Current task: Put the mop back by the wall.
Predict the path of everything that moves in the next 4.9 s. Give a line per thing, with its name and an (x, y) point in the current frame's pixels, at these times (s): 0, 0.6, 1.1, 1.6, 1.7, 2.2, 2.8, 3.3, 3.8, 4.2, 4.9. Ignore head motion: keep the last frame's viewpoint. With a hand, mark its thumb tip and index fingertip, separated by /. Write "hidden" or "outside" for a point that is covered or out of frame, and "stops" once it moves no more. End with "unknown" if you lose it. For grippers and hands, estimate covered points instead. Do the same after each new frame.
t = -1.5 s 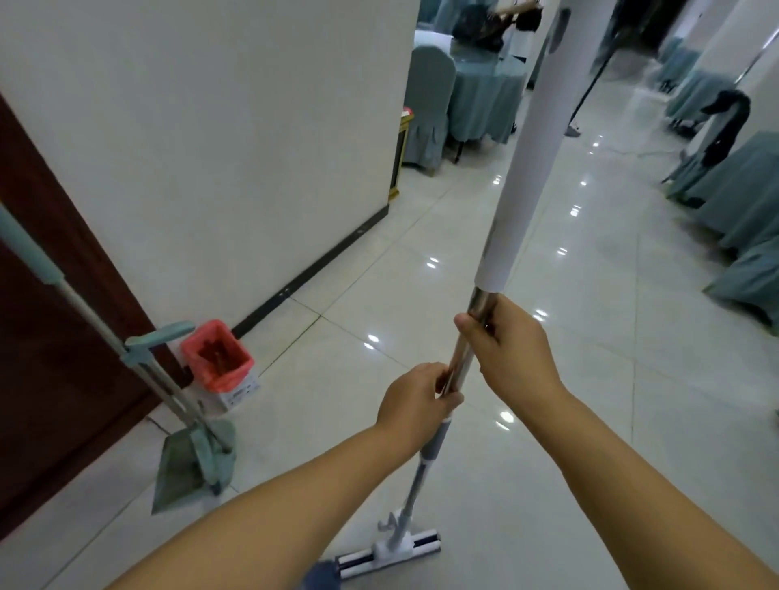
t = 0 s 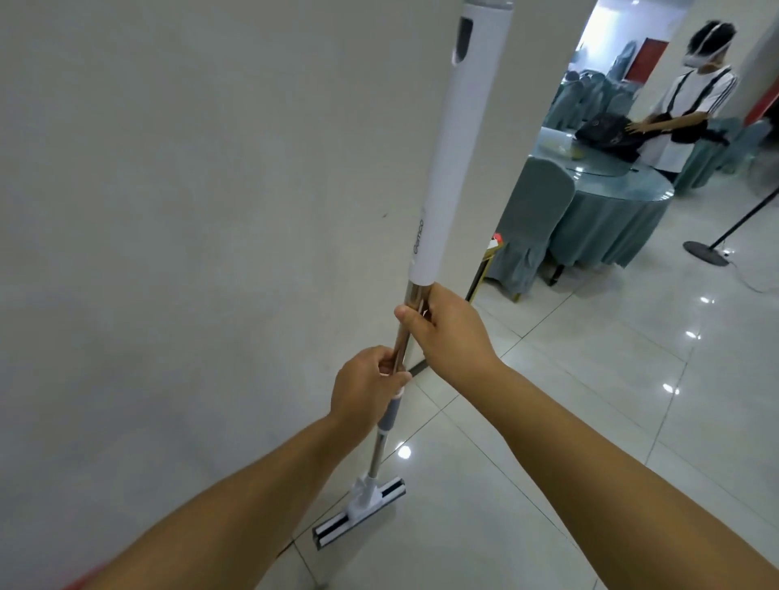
white sponge mop with metal pole: (389, 411) (412, 321) (378, 305) (370, 305) stops
green broom and dustpan set: (207, 551) (207, 551) (207, 551) (207, 551) (207, 551) (207, 551) (207, 551) hidden hidden outside outside
left hand: (409, 372)/(403, 363) (424, 286)/(424, 287) (384, 261)/(386, 262) (354, 304)/(346, 300) (335, 343)/(328, 339) outside unknown
right hand: (398, 302)/(406, 301) (423, 229)/(429, 233) (390, 218)/(385, 218) (395, 292)/(399, 299) (389, 307)/(394, 315) (240, 546)/(264, 544) outside unknown

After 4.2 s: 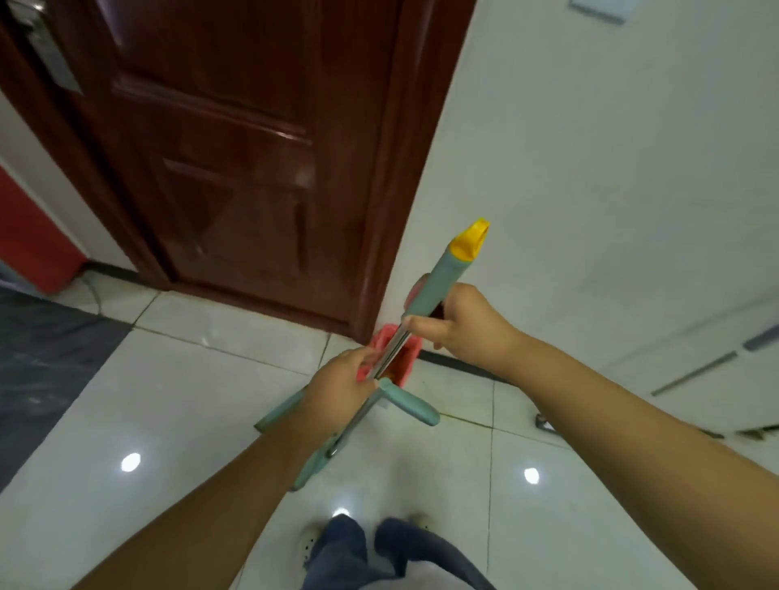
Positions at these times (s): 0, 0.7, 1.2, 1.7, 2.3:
green broom and dustpan set: (375, 383) (537, 408) (565, 370) (568, 333) (563, 322)
left hand: (378, 378)/(381, 354) (608, 418)/(604, 413) (649, 361)/(641, 359) (638, 312)/(626, 314) (627, 299)/(619, 304)
right hand: (403, 320)/(411, 321) (676, 368)/(673, 361) (767, 379)/(753, 377) (730, 394)/(720, 400) (726, 398)/(715, 404)

